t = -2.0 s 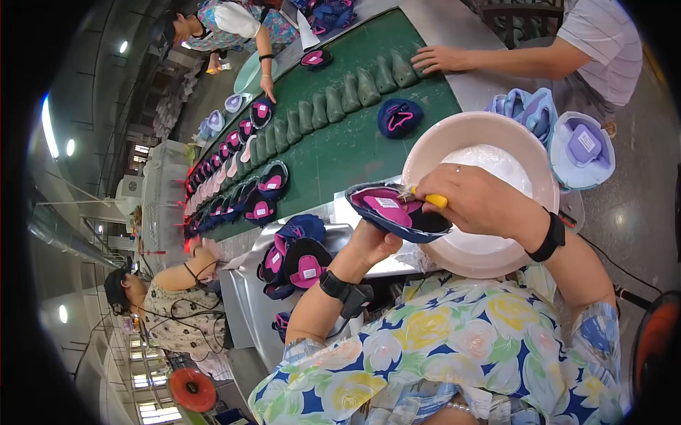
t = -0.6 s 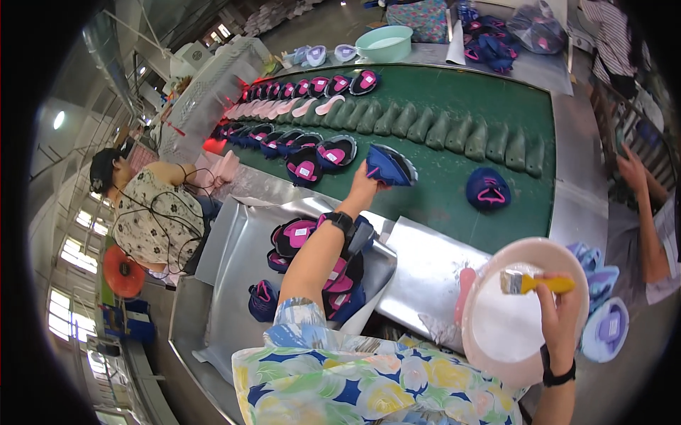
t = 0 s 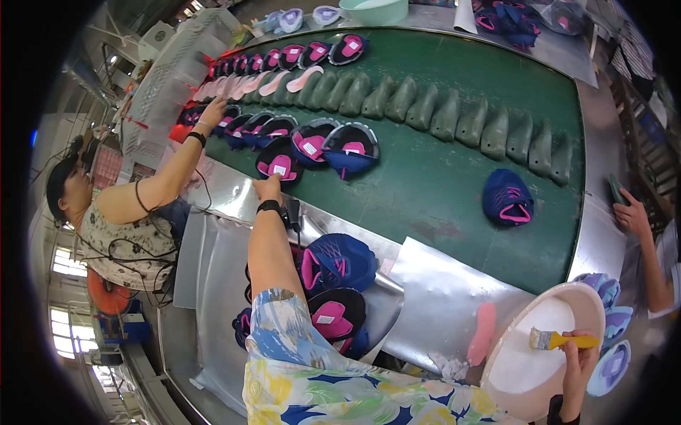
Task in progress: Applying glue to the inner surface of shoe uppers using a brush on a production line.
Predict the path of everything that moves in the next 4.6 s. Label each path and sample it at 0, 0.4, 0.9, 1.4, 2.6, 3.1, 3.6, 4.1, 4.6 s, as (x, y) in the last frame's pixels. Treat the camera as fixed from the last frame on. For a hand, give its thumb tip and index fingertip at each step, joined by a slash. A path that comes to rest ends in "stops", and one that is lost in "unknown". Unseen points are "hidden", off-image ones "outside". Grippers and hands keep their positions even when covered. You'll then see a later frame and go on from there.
yellow-handled glue brush: (562, 340) (549, 348) (508, 356) (588, 369) (587, 383) (572, 374) (555, 393) (569, 394) (569, 358)
navy and pink shoe upper: (278, 161) (304, 143) (454, 295) (495, 339) (524, 349) (518, 392) (522, 384) (507, 335) (399, 192)
left hand: (279, 170)/(258, 179) (299, 146)/(277, 127) (438, 292)/(466, 275) (460, 301)/(480, 281) (504, 302)/(517, 311) (513, 345)/(524, 334) (507, 343)/(523, 314) (482, 310)/(489, 264) (377, 200)/(377, 178)
right hand: (573, 341)/(574, 334) (556, 349)/(560, 341) (501, 365)/(507, 358) (586, 373)/(594, 367) (582, 388)/(592, 380) (565, 381)/(574, 370) (548, 400)/(554, 397) (564, 399)/(578, 389) (573, 362)/(578, 354)

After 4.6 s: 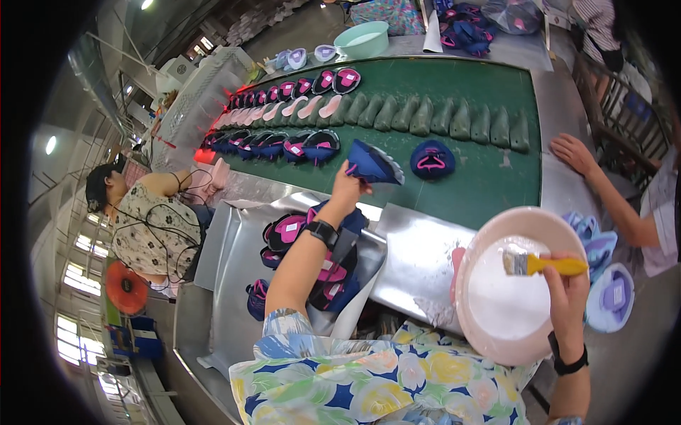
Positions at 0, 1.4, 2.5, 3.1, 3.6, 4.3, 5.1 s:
yellow-handled glue brush: (543, 266) (585, 248) (549, 288) (554, 288) (558, 286) (560, 286) (534, 269)
navy and pink shoe upper: (373, 164) (348, 158) stops
navy and pink shoe upper: (432, 159) (494, 235) (497, 298) (499, 286) (491, 263) (382, 160) (357, 160)
left hand: (361, 177)/(360, 161) (469, 232)/(481, 199) (496, 265)/(512, 276) (492, 253)/(503, 238) (478, 263)/(481, 218) (374, 168)/(371, 156) (315, 229)/(340, 217)
right hand: (549, 270)/(551, 259) (583, 254)/(592, 241) (541, 302)/(552, 288) (549, 300)/(556, 293) (555, 296)/(563, 281) (567, 288)/(570, 278) (534, 271)/(538, 266)

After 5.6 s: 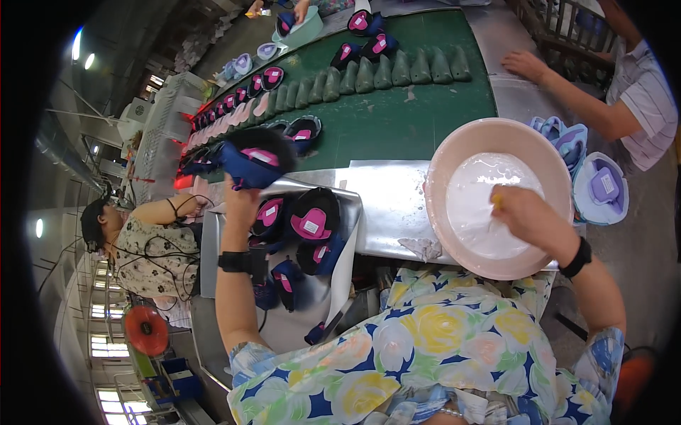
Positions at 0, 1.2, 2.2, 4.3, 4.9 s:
yellow-handled glue brush: (497, 204) (516, 170) (513, 166) (499, 164) (502, 174)
navy and pink shoe upper: (256, 158) (455, 156) (442, 200) (345, 134) (297, 135)
left hand: (258, 182)/(247, 166) (406, 157)/(413, 127) (408, 172)/(427, 160) (344, 149)/(346, 146) (297, 146)/(295, 137)
right hand: (492, 216)/(496, 208) (516, 171)/(517, 165) (513, 177)/(515, 162) (506, 177)/(501, 161) (510, 177)/(508, 166)

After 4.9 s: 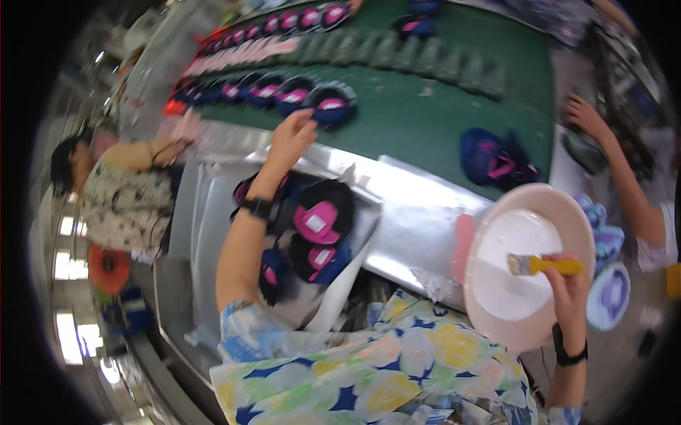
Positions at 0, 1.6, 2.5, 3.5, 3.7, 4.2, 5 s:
yellow-handled glue brush: (544, 266) (594, 294) (572, 289) (551, 299) (574, 286) (556, 279) (543, 268)
navy and pink shoe upper: (487, 157) (532, 287) (492, 239) (522, 284) (514, 268) (518, 216) (341, 106)
left hand: (315, 126)/(314, 112) (494, 236)/(505, 207) (448, 215)/(468, 187) (495, 250)/(508, 218) (488, 241)/(499, 207) (488, 214)/(486, 170) (329, 116)/(322, 107)
right hand: (550, 272)/(553, 261) (590, 301)/(599, 289) (572, 295)/(580, 283) (547, 311)/(550, 309) (564, 298)/(571, 289) (557, 287)/(561, 274) (556, 268)/(555, 261)

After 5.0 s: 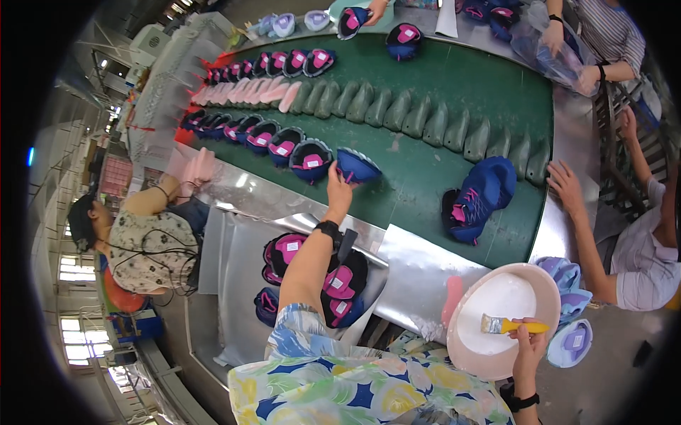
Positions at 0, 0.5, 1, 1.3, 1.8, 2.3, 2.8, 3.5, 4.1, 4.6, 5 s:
yellow-handled glue brush: (513, 326) (512, 333) (479, 316) (518, 331) (532, 326) (545, 340) (530, 341) (536, 321) (550, 332) (539, 328) (556, 311)
navy and pink shoe upper: (358, 167) (324, 148) stops
navy and pink shoe upper: (476, 200) (476, 200) (465, 188) (450, 280) (499, 302) (477, 303) (484, 330) (490, 332) (499, 326) (508, 321) (506, 311)
left hand: (346, 172)/(339, 160) (412, 177)/(426, 164) (442, 194)/(458, 173) (427, 270)/(444, 254) (476, 294)/(490, 281) (464, 281)/(473, 277) (474, 319)/(483, 333) (487, 303)/(491, 306) (495, 298)/(505, 302) (501, 294)/(506, 287) (495, 286)/(502, 270)
right hand: (523, 327)/(524, 321) (519, 333)/(522, 327) (485, 321)/(488, 316) (516, 337)/(519, 328) (536, 324)/(535, 323) (545, 343)/(551, 335) (522, 350)/(531, 342) (536, 323)/(537, 319) (544, 342)/(549, 335) (537, 340)/(542, 333) (550, 320)/(556, 312)

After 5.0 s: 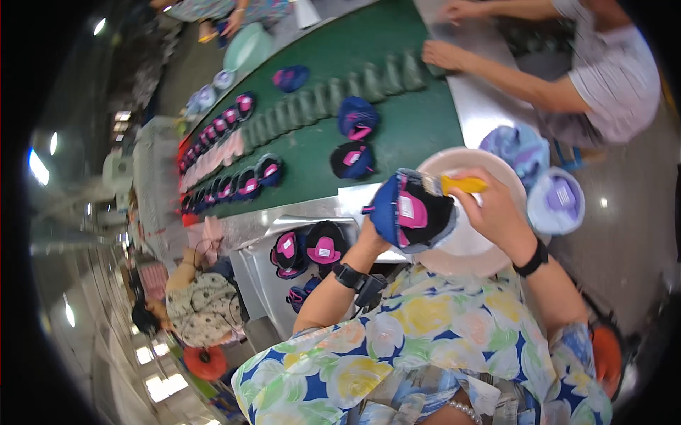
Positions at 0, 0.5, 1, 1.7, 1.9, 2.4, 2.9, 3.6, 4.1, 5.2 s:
yellow-handled glue brush: (455, 185) (471, 205) (476, 211) (466, 215) (445, 228) (488, 223) (485, 243) (470, 226) (472, 222) (485, 203)
navy and pink shoe upper: (411, 210) (299, 174) (275, 165) stops
navy and pink shoe upper: (352, 160) (352, 160) (352, 160) (352, 160) (352, 160) (352, 160) (332, 169) (354, 197) (350, 201) (414, 208)
left hand: (396, 194)/(407, 178) (307, 184)/(297, 175) (371, 229)/(371, 225) (375, 330)/(374, 329) (376, 342)/(375, 340) (349, 272)/(352, 268) (348, 184)/(336, 164) (339, 215)/(343, 195) (341, 210)/(341, 191) (394, 217)/(399, 198)
right hand: (454, 196)/(457, 185) (476, 201)/(479, 196) (479, 205)/(483, 198) (473, 209)/(472, 199) (451, 219)/(449, 210) (494, 216)/(494, 212) (492, 239)/(495, 236) (470, 225)/(476, 222) (474, 223)/(477, 219) (480, 206)/(486, 201)

